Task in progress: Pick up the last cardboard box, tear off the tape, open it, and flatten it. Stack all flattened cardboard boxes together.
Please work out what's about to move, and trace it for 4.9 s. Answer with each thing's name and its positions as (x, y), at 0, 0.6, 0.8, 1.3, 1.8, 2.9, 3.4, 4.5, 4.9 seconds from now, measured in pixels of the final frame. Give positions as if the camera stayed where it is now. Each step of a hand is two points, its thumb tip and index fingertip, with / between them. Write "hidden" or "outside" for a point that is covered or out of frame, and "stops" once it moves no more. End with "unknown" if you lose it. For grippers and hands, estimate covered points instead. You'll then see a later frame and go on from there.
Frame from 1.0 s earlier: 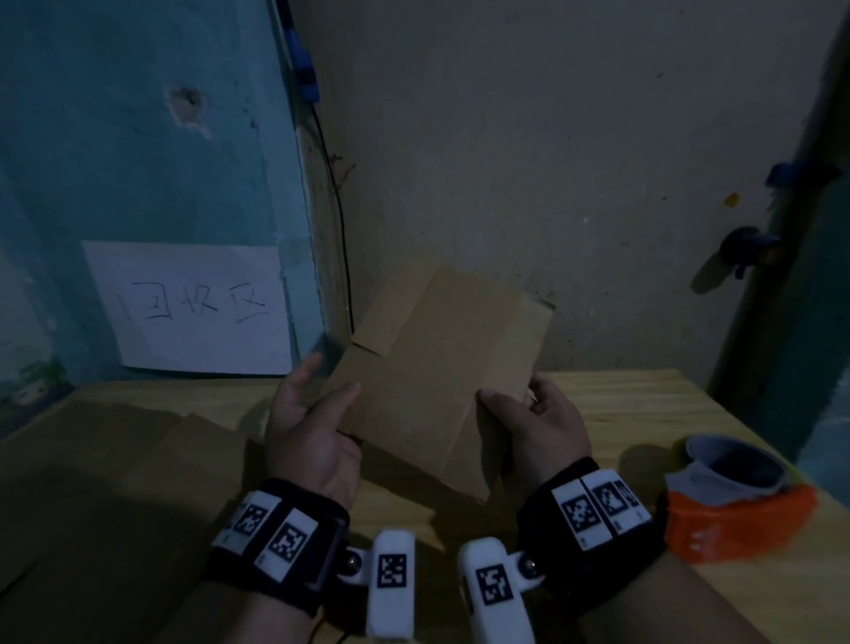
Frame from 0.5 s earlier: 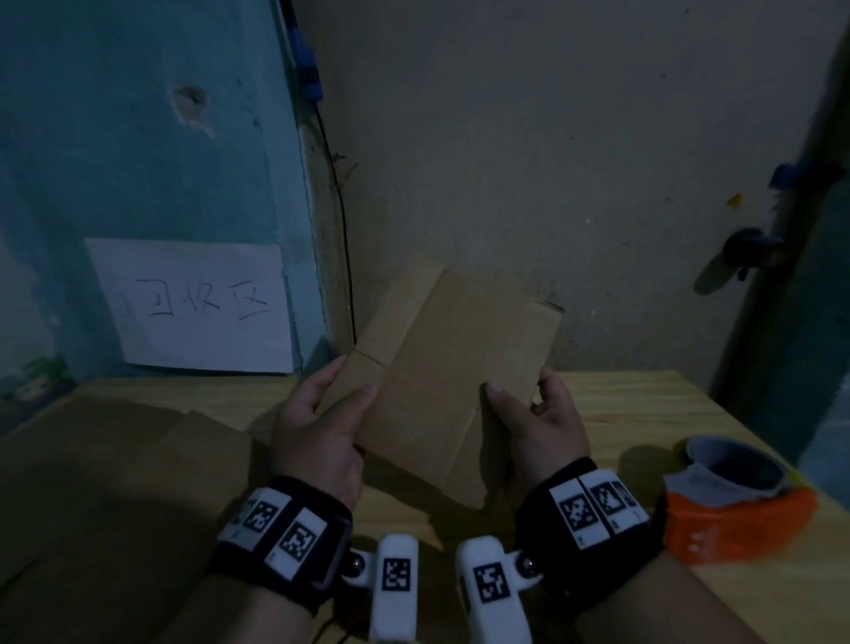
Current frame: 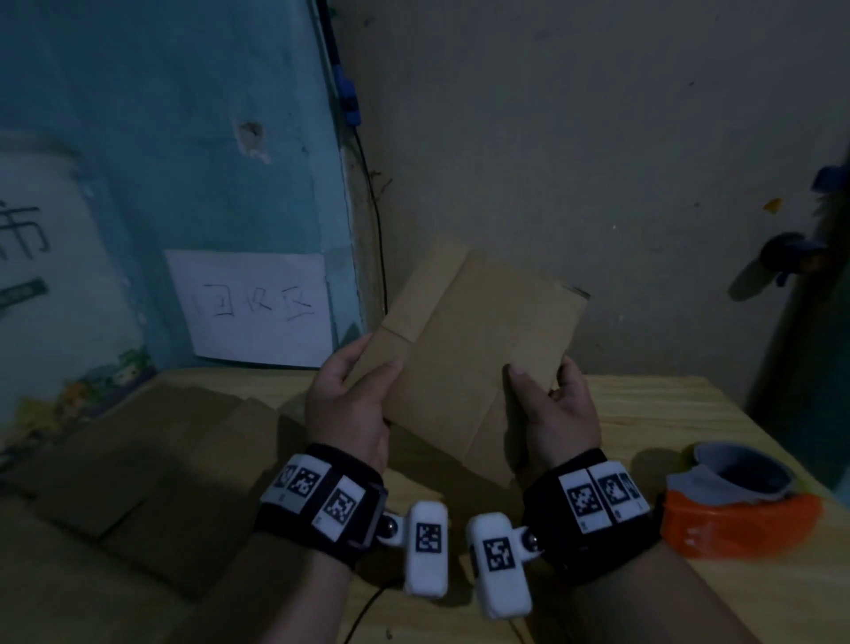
flattened brown cardboard box: (467, 356) (298, 403) (240, 442) (298, 409) (270, 430) (270, 466) (179, 365) (276, 445) (303, 462)
flattened brown cardboard box: (212, 494) (212, 494) (212, 494) (212, 494) (212, 494) (244, 560) (200, 443) (276, 348) (305, 370)
flattened brown cardboard box: (117, 451) (117, 451) (117, 451) (117, 451) (117, 451) (117, 451) (117, 451) (321, 331) (340, 360)
left hand: (399, 361)/(373, 334) (185, 371)/(185, 346) (145, 406)/(133, 387) (64, 427)/(66, 439) (117, 493)/(60, 447) (194, 471)/(178, 481) (86, 392)/(73, 404) (223, 474)/(242, 411) (266, 501)/(261, 436)
right hand: (513, 368)/(522, 350) (456, 337)/(453, 340) (384, 385)/(399, 379) (390, 436)/(400, 432) (356, 466)/(362, 466) (313, 533)/(342, 540) (285, 384)/(291, 387) (322, 440)/(359, 383) (343, 427)/(387, 381)

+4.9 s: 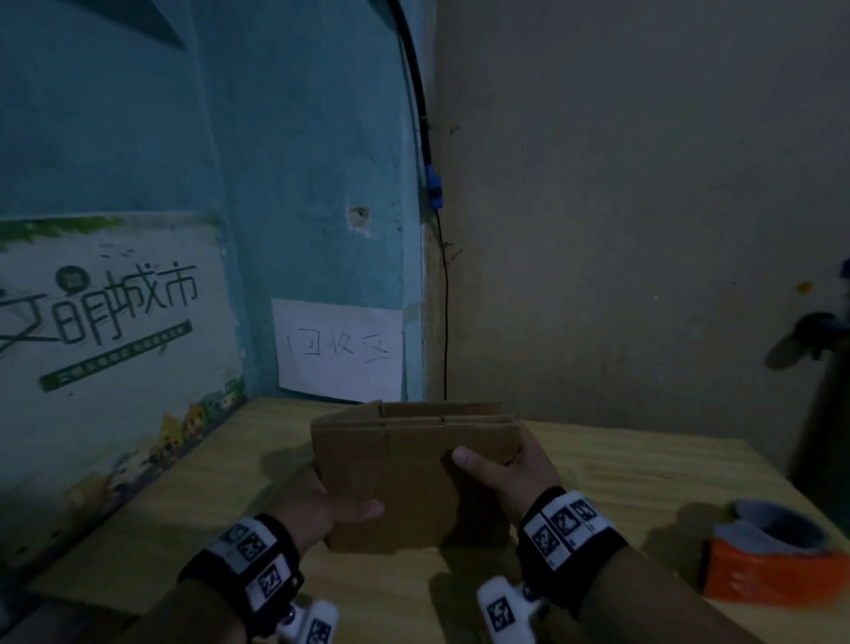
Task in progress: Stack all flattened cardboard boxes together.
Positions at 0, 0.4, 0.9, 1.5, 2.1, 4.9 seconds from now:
flattened brown cardboard box: (416, 485) (414, 489) (422, 529) (423, 533) (425, 538) (304, 429)
flattened brown cardboard box: (416, 412) hidden hidden hidden hidden (303, 470)
flattened brown cardboard box: (438, 405) hidden hidden hidden hidden (301, 484)
left hand: (392, 513)/(372, 461) (394, 484)/(378, 458) (424, 510)/(372, 492) (411, 519)/(384, 454) (415, 574)/(407, 505) (249, 402)/(241, 410)
right hand: (452, 459)/(479, 425) (452, 467)/(476, 437) (466, 518)/(501, 462) (442, 549)/(453, 496) (446, 568)/(448, 493) (401, 374)/(405, 413)

